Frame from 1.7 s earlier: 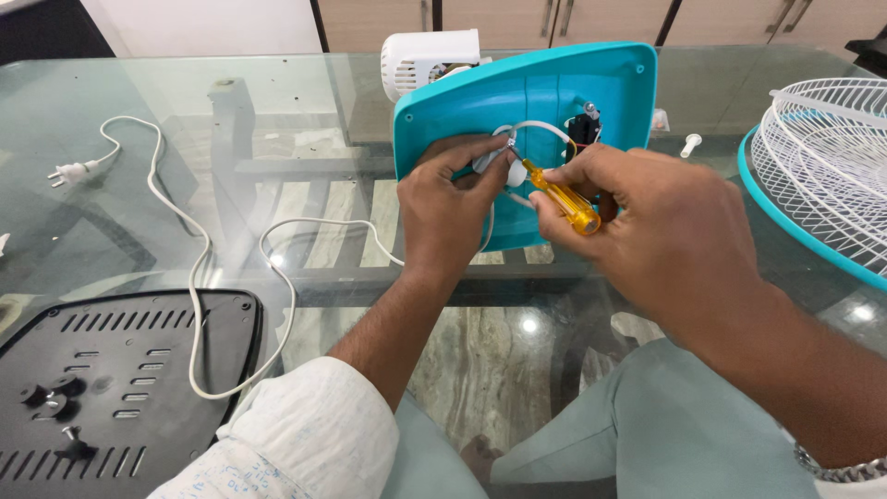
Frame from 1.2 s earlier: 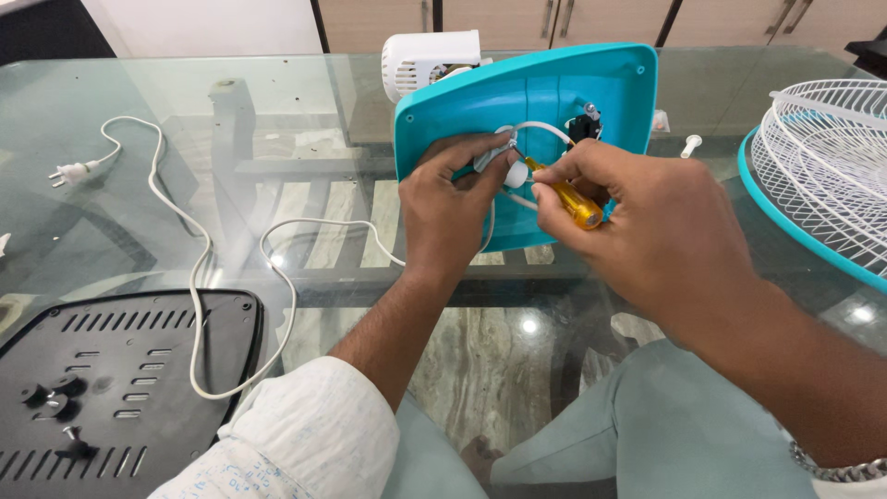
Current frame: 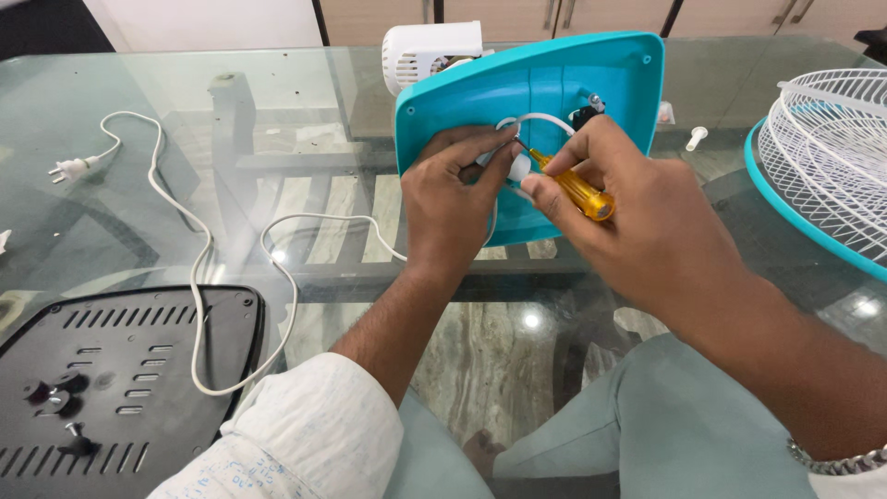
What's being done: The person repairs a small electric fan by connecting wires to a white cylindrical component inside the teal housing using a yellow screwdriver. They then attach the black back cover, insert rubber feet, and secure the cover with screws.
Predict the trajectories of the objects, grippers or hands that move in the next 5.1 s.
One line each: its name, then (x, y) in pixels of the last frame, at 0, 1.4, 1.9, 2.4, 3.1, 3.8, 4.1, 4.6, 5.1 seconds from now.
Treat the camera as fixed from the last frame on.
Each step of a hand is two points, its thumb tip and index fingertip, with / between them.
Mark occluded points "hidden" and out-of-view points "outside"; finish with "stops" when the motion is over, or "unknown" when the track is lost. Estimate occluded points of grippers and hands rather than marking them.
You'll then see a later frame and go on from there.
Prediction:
yellow screwdriver: (575, 187) (578, 185) (576, 202) (580, 198) (594, 198) (596, 193) (576, 188) (571, 188) (549, 164)
right hand: (539, 196)/(566, 168) (555, 199)/(586, 168) (549, 210)/(588, 194) (554, 188)/(579, 201) (567, 188)/(548, 187) (566, 181)/(546, 174) (558, 196)/(540, 169) (566, 199)/(590, 179) (572, 165)/(564, 167)

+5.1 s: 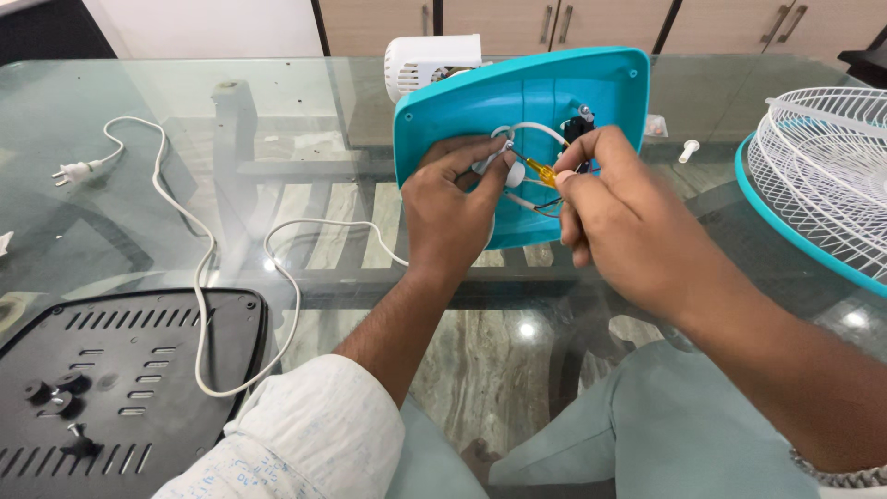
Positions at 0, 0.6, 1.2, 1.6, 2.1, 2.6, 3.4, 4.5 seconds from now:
yellow screwdriver: (546, 175) (568, 185) (552, 187) (546, 206) (538, 194) (539, 184) (522, 174) (539, 176)
left hand: (507, 156)/(502, 139) (504, 155)/(499, 138) (505, 155)/(501, 137) (503, 154)/(499, 136) (501, 157)/(497, 139) (502, 150)/(487, 114) (476, 92)/(461, 68) (486, 100)/(474, 72)
right hand: (569, 176)/(561, 178) (581, 169)/(561, 177) (551, 197)/(566, 183) (557, 191)/(545, 200) (539, 214)/(555, 230) (538, 198)/(545, 237) (536, 189)/(540, 206) (540, 198)/(558, 202)

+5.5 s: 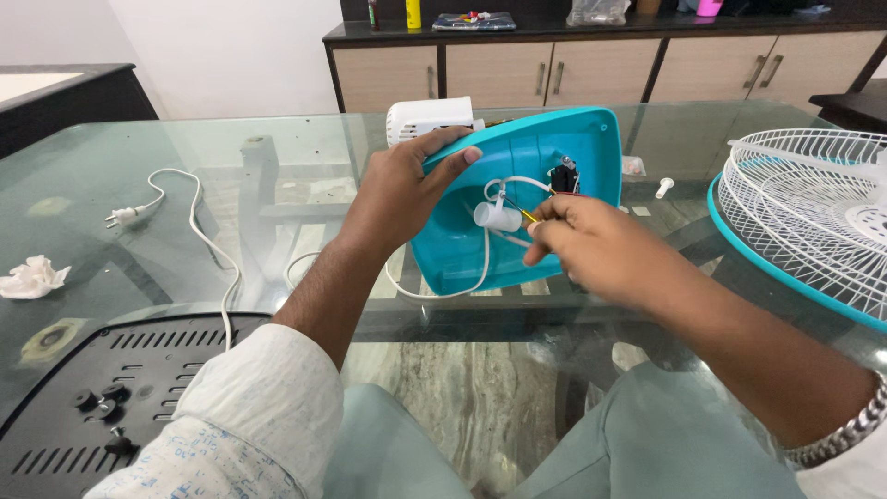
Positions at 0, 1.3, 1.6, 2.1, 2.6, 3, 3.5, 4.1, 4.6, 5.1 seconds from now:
yellow screwdriver: (531, 218) (551, 184) (550, 166) (560, 174) (566, 188) (558, 187) (577, 204) (680, 178) (648, 212) (650, 248)
fan body with teal housing: (514, 198) (523, 173) (527, 160) (533, 166) (533, 179) (538, 184) (540, 188) (511, 190) (505, 201) (505, 201)
white power cord with plug: (288, 273) (288, 273) (288, 273) (288, 273) (288, 273) (288, 273) (288, 273) (288, 273) (288, 273) (262, 283)
left hand: (477, 151)/(463, 130) (475, 108)/(463, 96) (480, 88)/(467, 85) (489, 99)/(477, 92) (499, 111)/(479, 100) (507, 118)/(489, 106) (517, 128)/(498, 108) (467, 125)/(458, 103) (480, 205)/(444, 176) (446, 256)/(430, 212)
right hand: (535, 221)/(530, 238) (549, 200)/(549, 193) (552, 180)/(558, 180) (571, 157)/(563, 172) (566, 190)/(564, 191) (577, 201)/(579, 199) (589, 191)/(575, 211) (678, 144)/(650, 174) (648, 219)/(644, 221) (632, 251)/(645, 234)

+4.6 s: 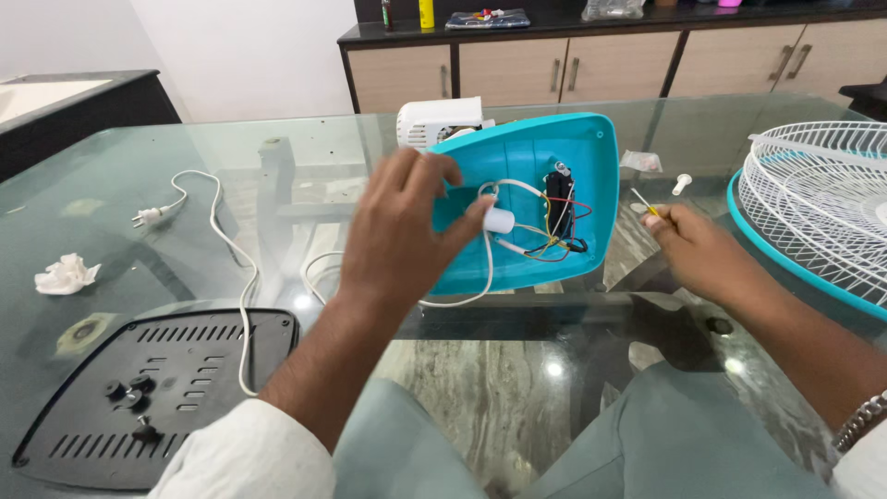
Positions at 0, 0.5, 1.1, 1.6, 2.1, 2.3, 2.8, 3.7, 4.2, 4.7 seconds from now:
yellow screwdriver: (656, 212) (658, 248) hidden hidden hidden (629, 267) stops
fan body with teal housing: (513, 204) (513, 204) (501, 211) (496, 212) (484, 212) stops
white power cord with plug: (306, 273) (273, 284) (266, 283) (299, 336) (301, 351) (298, 320) (298, 320) (288, 263) (297, 254) (297, 254)
black vented back cover: (161, 391) (161, 391) (161, 391) (161, 391) (161, 391) (161, 391) (142, 401) (199, 428) (312, 390) (360, 382)
left hand: (483, 208)/(448, 179) (451, 257)/(436, 214) (401, 258)/(367, 245) (370, 253)/(361, 231) (374, 277)/(358, 272) (310, 276)/(294, 276) (41, 391)/(26, 372) (118, 389)/(117, 362) (207, 368)/(205, 343) (344, 390)/(354, 333)
right hand: (655, 219)/(652, 221) (640, 251)/(654, 234) (582, 197)/(581, 193) (590, 195)/(574, 195) (547, 215)/(573, 199) (461, 333)/(463, 310) (312, 387)/(290, 348) (278, 310)/(279, 285) (299, 410)/(298, 362) (369, 438)/(342, 421)

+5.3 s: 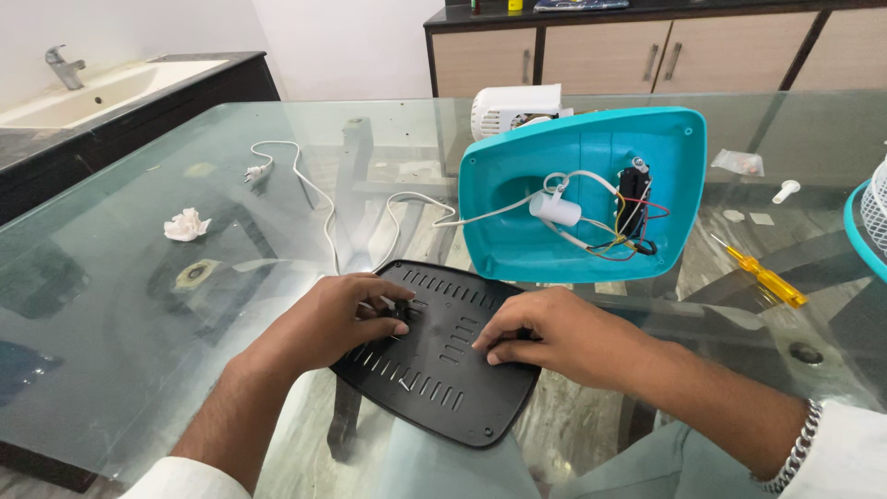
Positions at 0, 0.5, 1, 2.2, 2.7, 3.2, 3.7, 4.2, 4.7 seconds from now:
black rubber foot: (235, 328) (235, 328) (235, 328) hidden hidden (340, 260) (309, 285) stops
left hand: (401, 331)/(413, 292) (395, 320)/(405, 288) (320, 295)/(312, 282) (326, 310)/(314, 267) (393, 303)/(386, 265) (357, 271)/(351, 242) (337, 279)/(320, 256) (411, 384)/(403, 364) (402, 374)/(394, 366)
right hand: (493, 361)/(476, 349) (481, 356)/(468, 339) (459, 321)/(452, 303) (405, 309)/(394, 298) (410, 297)/(407, 287) (401, 268)/(394, 261) (421, 317)/(410, 298) (417, 326)/(403, 320) (412, 328)/(402, 326)

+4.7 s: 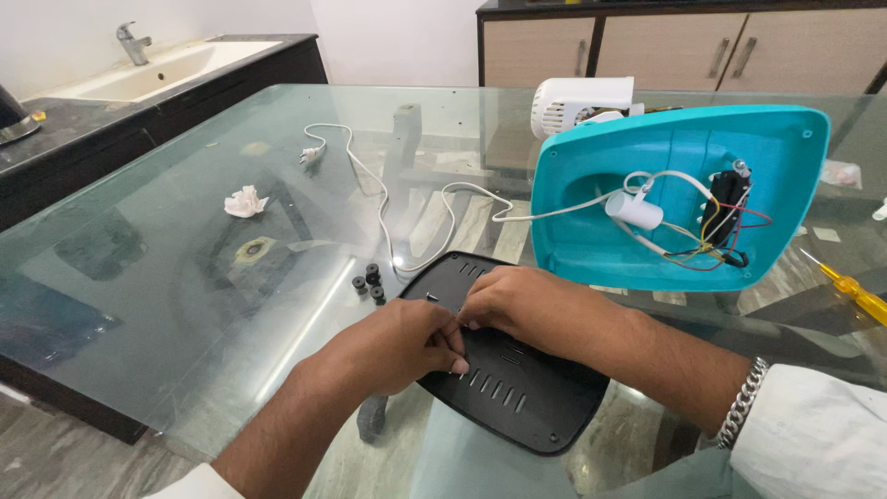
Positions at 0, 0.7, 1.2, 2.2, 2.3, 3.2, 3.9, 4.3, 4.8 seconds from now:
small silver screw: hidden hidden (478, 294) (477, 269) (471, 267) hidden hidden hidden hidden
small silver screw: (431, 297) (431, 297) (431, 297) (431, 297) (431, 297) (431, 297) (431, 297) (431, 297) (425, 236)
left hand: (460, 370)/(451, 361) (386, 252)/(381, 244) (440, 294)/(435, 271) (430, 243)/(434, 217) (460, 279)/(466, 248) (421, 269)/(418, 252) (423, 243)/(419, 239) (418, 231)/(411, 217) (443, 257)/(445, 247)
right hand: (474, 325)/(463, 322) (501, 324)/(479, 310) (487, 299)/(476, 290) (485, 273)/(483, 274) (485, 270)/(482, 272) (495, 296)/(491, 293) (496, 304)/(494, 298) (462, 259)/(451, 226) (461, 242)/(442, 224)

